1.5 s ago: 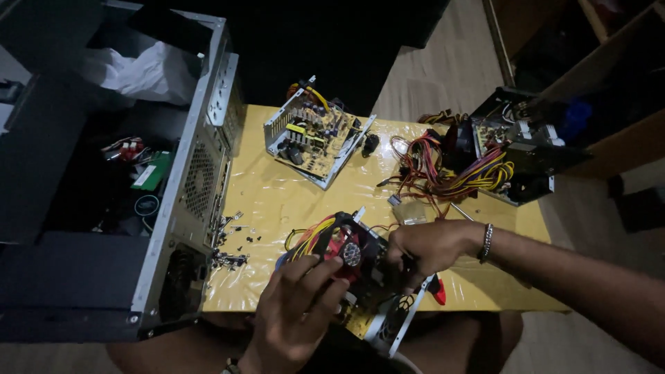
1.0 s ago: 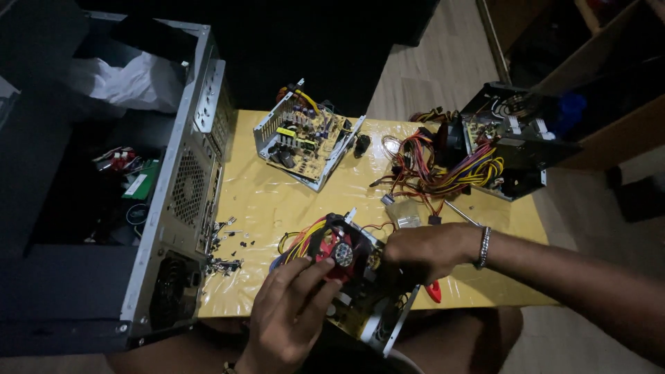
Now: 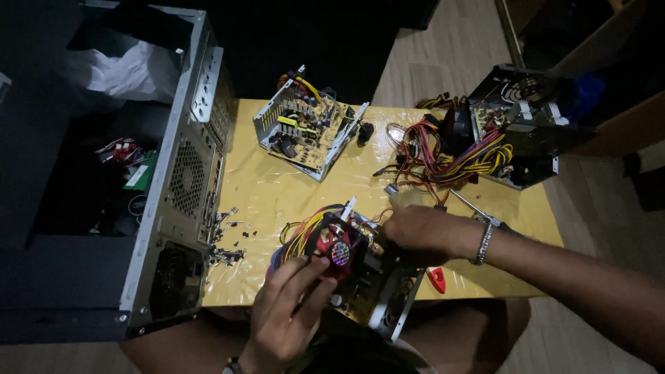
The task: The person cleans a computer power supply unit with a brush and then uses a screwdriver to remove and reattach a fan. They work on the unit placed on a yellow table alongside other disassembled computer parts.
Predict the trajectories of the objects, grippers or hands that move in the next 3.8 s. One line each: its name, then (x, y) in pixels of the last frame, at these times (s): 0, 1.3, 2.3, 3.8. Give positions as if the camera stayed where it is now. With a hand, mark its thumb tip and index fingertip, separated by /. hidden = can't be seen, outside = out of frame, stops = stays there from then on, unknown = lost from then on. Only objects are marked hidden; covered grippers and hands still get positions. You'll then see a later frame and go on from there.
open power supply unit with grey metal case: (364, 278) (364, 264) (362, 269) (375, 283)
black cooling fan with red blades: (339, 251) (463, 246) (440, 261) (438, 265)
left hand: (322, 294)/(329, 279) (390, 306)/(368, 247) (393, 284)/(363, 251) (360, 270)/(357, 275)
right hand: (397, 238)/(408, 242) (476, 255)/(480, 235) (445, 277)/(445, 250) (451, 270)/(450, 253)

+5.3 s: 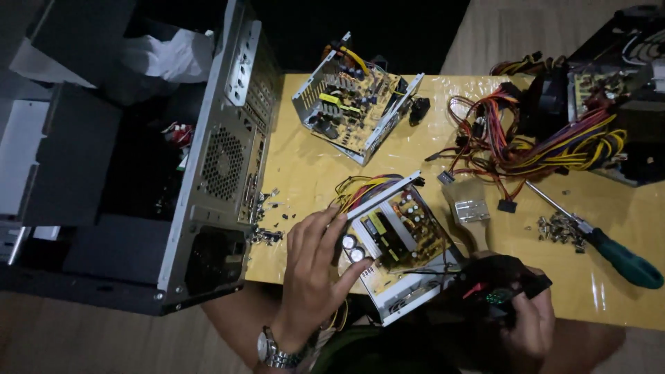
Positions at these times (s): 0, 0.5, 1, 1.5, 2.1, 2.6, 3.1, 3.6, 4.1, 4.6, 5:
open power supply unit with grey metal case: (395, 247) (394, 246) (391, 244) (388, 244) (392, 232) (393, 236) (406, 240) stops
black cooling fan with red blades: (499, 291) (495, 290) (490, 286) (490, 285) (497, 279) (430, 288) (421, 296) (407, 294) (420, 285) (449, 275) (433, 281)
small black power socket: hidden hidden hidden hidden hidden hidden (473, 280) (476, 285) (453, 282) (459, 293) (453, 285)
left hand: (370, 258)/(343, 216) (366, 255)/(350, 225) (362, 257)/(341, 230) (360, 254)/(339, 226) (358, 247)/(342, 216) (394, 275)/(372, 222) (390, 288)/(376, 269) (373, 285)/(354, 271) (383, 279)/(363, 274) (411, 268)/(389, 255) (405, 272)/(383, 267)
right hand: (515, 288)/(500, 263) (512, 291)/(501, 275) (511, 292)/(501, 274) (510, 291)/(499, 274) (514, 269)/(505, 252) (418, 262)/(414, 234) (482, 293)/(458, 272) (491, 280)/(490, 253) (466, 299)/(468, 279) (464, 306)/(463, 286) (466, 299)/(460, 277)

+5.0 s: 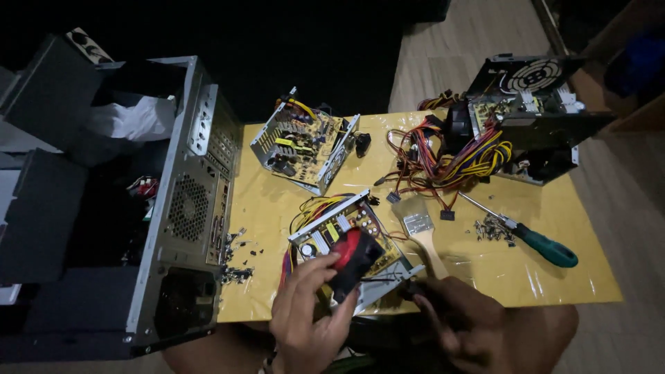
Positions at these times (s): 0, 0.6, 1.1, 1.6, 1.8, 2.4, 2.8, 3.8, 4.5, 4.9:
open power supply unit with grey metal case: (353, 252) (353, 252) (353, 252) (353, 252) (353, 252) (353, 252) (353, 252) (348, 237) (351, 242) (356, 240)
black cooling fan with red blades: (353, 262) (357, 279) (339, 271) (327, 252) (334, 247) (327, 250) (322, 247) stops
small black power socket: (409, 291) (416, 282) (416, 284) (414, 281) (415, 278) (413, 280) (411, 280) (391, 252) hidden hidden
left hand: (353, 275)/(333, 272) (365, 291)/(354, 271) (342, 286)/(326, 262) (314, 259)/(300, 239) (328, 255)/(309, 235) (327, 257)/(316, 242) (404, 299)/(388, 279) (390, 265)/(385, 244) (412, 276)/(403, 260) (440, 276)/(413, 257)
right hand: (422, 301)/(415, 282) (435, 307)/(415, 279) (427, 292)/(423, 269) (424, 290)/(420, 271) (424, 288)/(420, 269) (422, 287)/(425, 273) (422, 286)/(424, 274) (437, 272)/(438, 241) (536, 241)/(541, 226) (556, 245)/(555, 234)

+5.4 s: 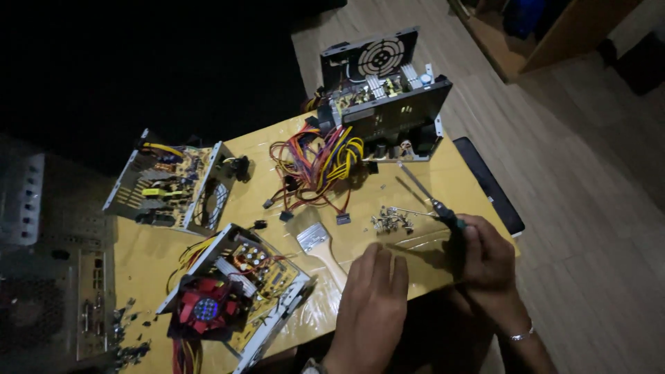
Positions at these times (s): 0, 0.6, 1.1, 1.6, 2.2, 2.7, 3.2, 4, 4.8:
green-handled screwdriver: (445, 214) (449, 217) (450, 220) (449, 223) (409, 296) (386, 309) (393, 305) (376, 314) (378, 314)
small silver screw: hidden hidden hidden hidden (279, 298) (229, 340) (222, 350) (252, 314) (246, 318)
left hand: (391, 275)/(397, 259) (393, 233)/(398, 216) (398, 218)/(397, 216) (395, 232)/(398, 244) (274, 317)/(275, 308) (217, 338)/(231, 326) (209, 347)/(228, 339) (238, 314)/(241, 302) (232, 330)/(228, 284)
right hand: (469, 227)/(457, 218) (474, 226)/(457, 221) (478, 226)/(458, 226) (465, 235)/(454, 226) (453, 270)/(448, 262) (395, 323)/(388, 320) (421, 319)/(398, 291) (377, 336)/(373, 333) (389, 334)/(393, 321)

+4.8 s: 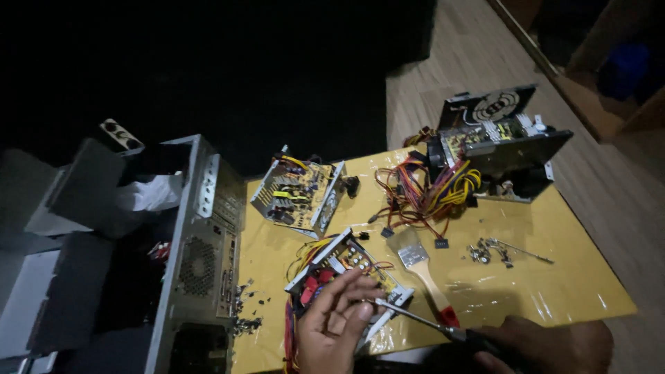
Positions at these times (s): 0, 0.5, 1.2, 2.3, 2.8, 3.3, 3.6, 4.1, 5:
open power supply unit with grey metal case: (345, 280) (343, 285) (337, 287) (334, 280) (334, 282) (334, 286) stops
green-handled screwdriver: (470, 339) (511, 340) (484, 329) (475, 333) (478, 333) (482, 322) (479, 318) (475, 323) (476, 315)
small silver screw: (377, 300) (414, 286) (389, 272) hidden hidden hidden hidden hidden hidden
left hand: (370, 306)/(361, 272) (410, 307)/(399, 293) (369, 266)/(368, 260) (390, 287)/(386, 276) (398, 290)/(391, 282) (403, 292)/(395, 289) (404, 296)/(394, 283) (398, 295)/(393, 282) (398, 301)/(389, 276)
right hand: (483, 359)/(485, 350) (521, 362)/(518, 324) (479, 339)/(472, 323) (508, 350)/(501, 319) (476, 342)/(480, 325) (480, 333)/(478, 318) (489, 335)/(474, 313) (476, 336)/(474, 307) (483, 322)/(478, 313)

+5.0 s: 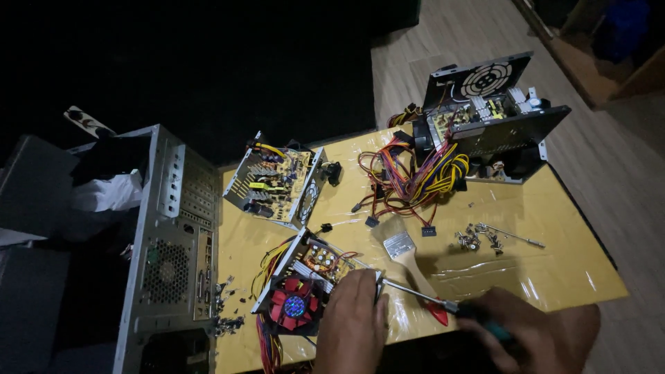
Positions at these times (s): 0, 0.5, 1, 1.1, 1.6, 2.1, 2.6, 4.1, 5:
open power supply unit with grey metal case: (315, 284) (315, 284) (310, 283) (303, 285) (293, 320) (289, 318) (292, 317) (302, 298) (309, 293)
green-handled screwdriver: (465, 311) (462, 321) (468, 331) (463, 316) (425, 271) (426, 274) (437, 278) (460, 295) (494, 315)
left hand: (384, 297)/(374, 270) (379, 295)/(374, 271) (375, 302)/(372, 276) (363, 299)/(364, 288) (331, 287)/(322, 287) (329, 295)/(335, 273) (338, 297)/(341, 279) (363, 291)/(358, 279) (377, 294)/(371, 276)
right hand: (473, 318)/(467, 309) (460, 341)/(453, 309) (471, 353)/(464, 303) (478, 359)/(464, 305) (455, 311)/(434, 268) (445, 352)/(429, 276) (479, 342)/(430, 271) (447, 307)/(468, 308) (488, 327)/(492, 322)

